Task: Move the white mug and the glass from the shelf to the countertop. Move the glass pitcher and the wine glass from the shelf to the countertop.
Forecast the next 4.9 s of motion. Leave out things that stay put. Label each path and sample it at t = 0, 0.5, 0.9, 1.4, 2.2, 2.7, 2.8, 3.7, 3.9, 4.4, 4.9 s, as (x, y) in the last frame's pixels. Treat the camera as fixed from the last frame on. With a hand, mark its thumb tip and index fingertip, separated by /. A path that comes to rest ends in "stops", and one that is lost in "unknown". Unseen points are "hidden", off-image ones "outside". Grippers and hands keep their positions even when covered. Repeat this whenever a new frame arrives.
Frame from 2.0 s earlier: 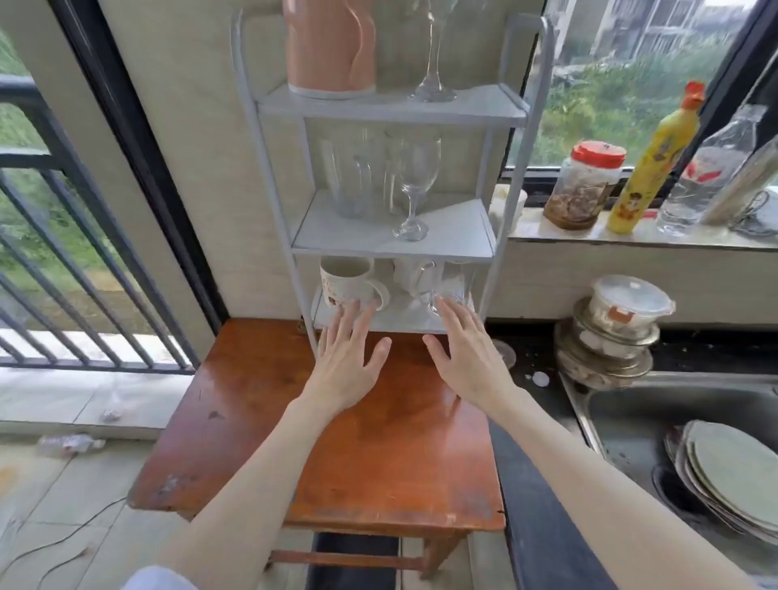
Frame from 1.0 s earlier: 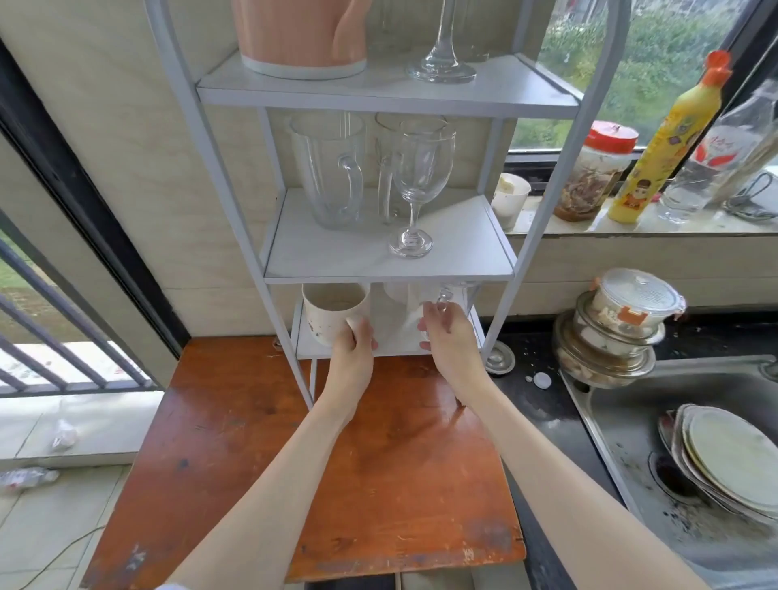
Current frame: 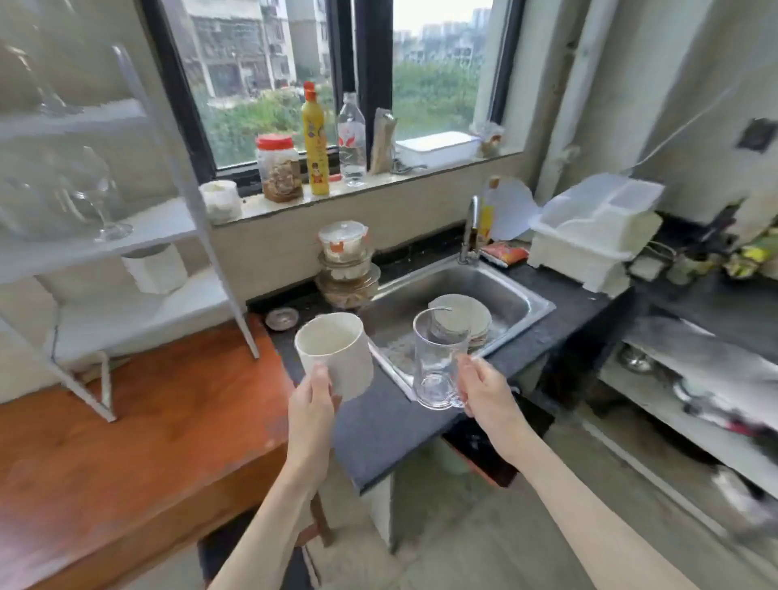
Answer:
white mug with orange print: (334, 355) (712, 360) outside outside outside outside outside outside stops
smooth glass mug: (439, 358) outside outside outside outside outside outside outside outside outside hidden
left hand: (319, 362)/(333, 386) (680, 351)/(671, 378) outside outside outside outside outside outside outside outside outside
right hand: (457, 354)/(463, 385) outside outside outside outside outside outside outside outside outside outside

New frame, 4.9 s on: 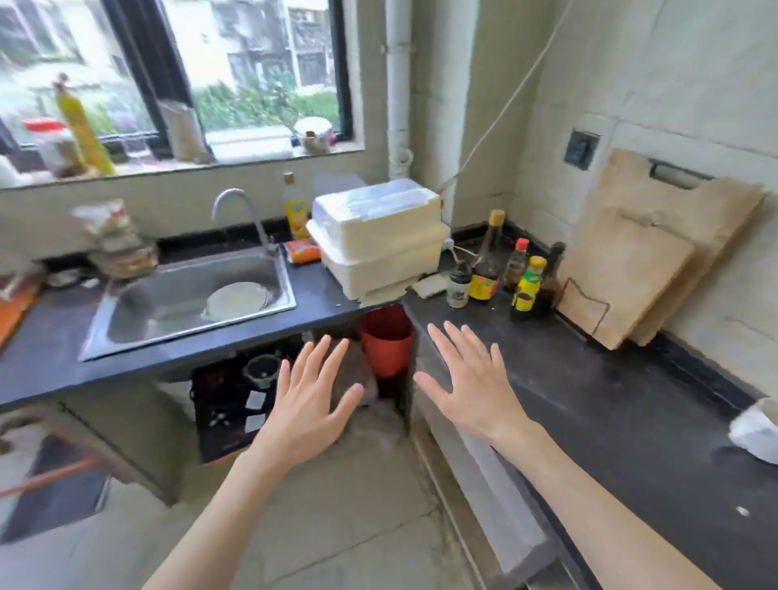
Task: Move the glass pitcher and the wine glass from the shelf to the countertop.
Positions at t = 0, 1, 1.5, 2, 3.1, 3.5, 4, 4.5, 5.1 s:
ribbed glass pitcher: hidden outside outside outside outside outside outside (295, 310) (690, 473)
small wine glass: hidden outside outside outside outside outside outside (292, 412) outside
left hand: (356, 381)/(342, 333) outside outside outside outside outside outside (293, 270)/(260, 290) (670, 428)/(639, 429)
right hand: (417, 368)/(430, 320) outside outside outside outside outside outside (299, 357)/(326, 363) outside

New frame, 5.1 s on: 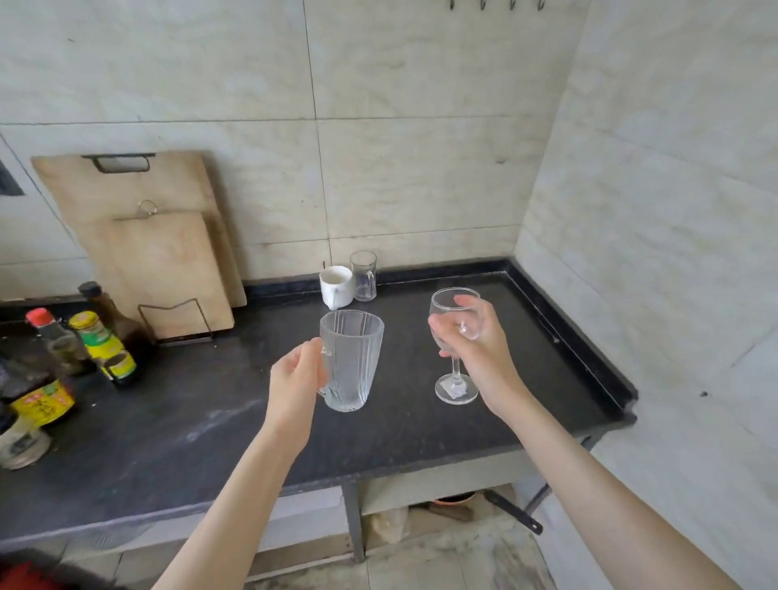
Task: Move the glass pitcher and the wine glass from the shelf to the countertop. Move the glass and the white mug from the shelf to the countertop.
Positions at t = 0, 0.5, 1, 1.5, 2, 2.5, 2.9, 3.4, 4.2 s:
ribbed glass pitcher: (350, 360) (397, 293) (397, 277) (391, 271) (390, 268) (390, 272) (390, 272) (390, 272) hidden
small wine glass: (456, 341) (456, 273) (430, 269) (423, 272) (418, 272) (416, 273) (416, 273) (416, 273) hidden
left hand: (319, 349)/(309, 371) (383, 291)/(381, 300) (387, 281)/(396, 288) (387, 278)/(398, 284) (392, 275)/(397, 279) (390, 299)/(377, 293) (371, 309)/(345, 285) (238, 542)/(156, 525) unknown
right hand: (429, 317)/(451, 297) (439, 264)/(450, 251) (420, 264)/(431, 255) (412, 270)/(423, 259) (407, 268)/(421, 259) (415, 292)/(421, 288) (405, 299)/(394, 271) (295, 488)/(239, 425) unknown

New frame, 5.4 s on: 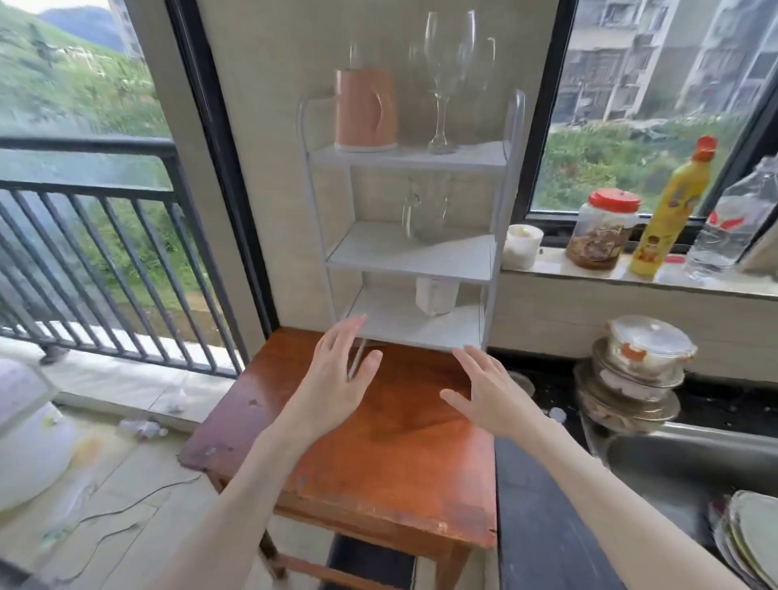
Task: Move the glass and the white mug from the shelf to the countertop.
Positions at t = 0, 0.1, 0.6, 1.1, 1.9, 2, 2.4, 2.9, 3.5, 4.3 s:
patterned glass mug: (427, 208) (427, 208) (427, 208) (427, 212) (396, 289) (404, 321) (603, 499) hidden hidden hidden
white mug with dark characters: (436, 294) (436, 294) (436, 294) (431, 304) (435, 363) (452, 394) outside hidden hidden hidden
left hand: (377, 350)/(366, 310) (369, 308)/(364, 273) (383, 244)/(384, 222) (418, 217)/(423, 221) (372, 275)/(354, 299) (378, 305)/(357, 332) (570, 457)/(532, 509) unknown
right hand: (442, 388)/(453, 342) (432, 368)/(446, 331) (432, 315)/(435, 309) (428, 300)/(424, 305) (452, 364)/(442, 389) (471, 399)/(460, 427) outside unknown

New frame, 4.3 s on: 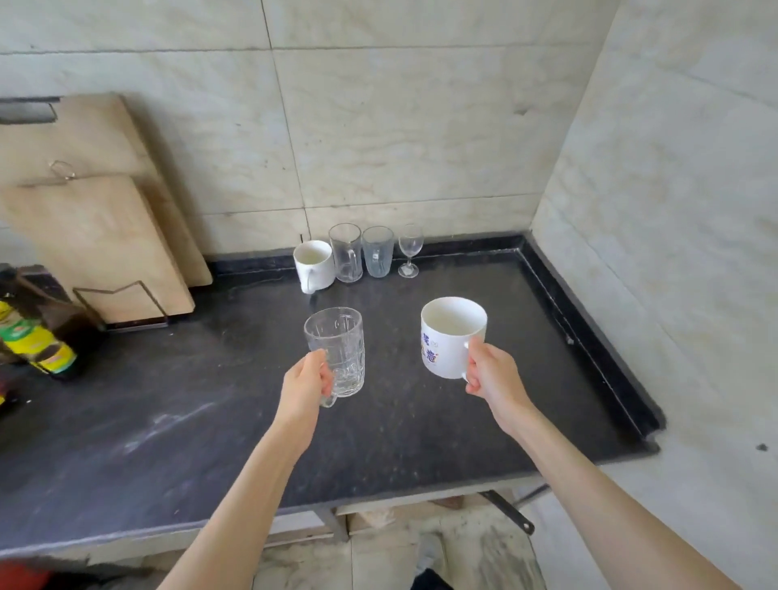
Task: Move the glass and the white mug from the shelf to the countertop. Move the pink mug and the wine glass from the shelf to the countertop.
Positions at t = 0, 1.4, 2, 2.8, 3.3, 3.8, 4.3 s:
patterned glass mug: (336, 353) (379, 280) stops
white mug with dark characters: (452, 337) (419, 276) stops
left hand: (323, 361)/(316, 378) (375, 290)/(387, 296) (358, 285)/(347, 270) outside unknown
right hand: (470, 342)/(479, 362) (424, 284)/(413, 294) (417, 275)/(423, 260) outside/(115, 519) unknown

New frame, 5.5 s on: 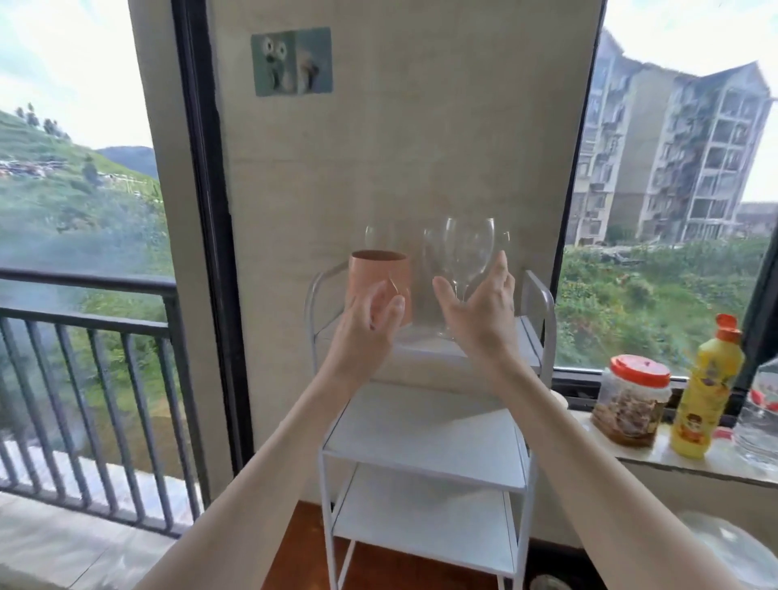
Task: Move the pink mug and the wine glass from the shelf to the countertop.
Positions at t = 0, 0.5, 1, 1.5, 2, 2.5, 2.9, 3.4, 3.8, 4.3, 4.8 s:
pink mug: (379, 286) (379, 284) (369, 309) (592, 516) hidden hidden hidden hidden hidden hidden hidden
large wine glass: (464, 268) (465, 268) (473, 298) outside hidden hidden hidden hidden hidden hidden hidden
left hand: (399, 297)/(393, 282) (410, 278)/(411, 299) (326, 286)/(347, 313) (507, 488)/(545, 554) unknown
right hand: (436, 278)/(500, 246) (439, 253)/(485, 244) (435, 279)/(492, 243) outside unknown

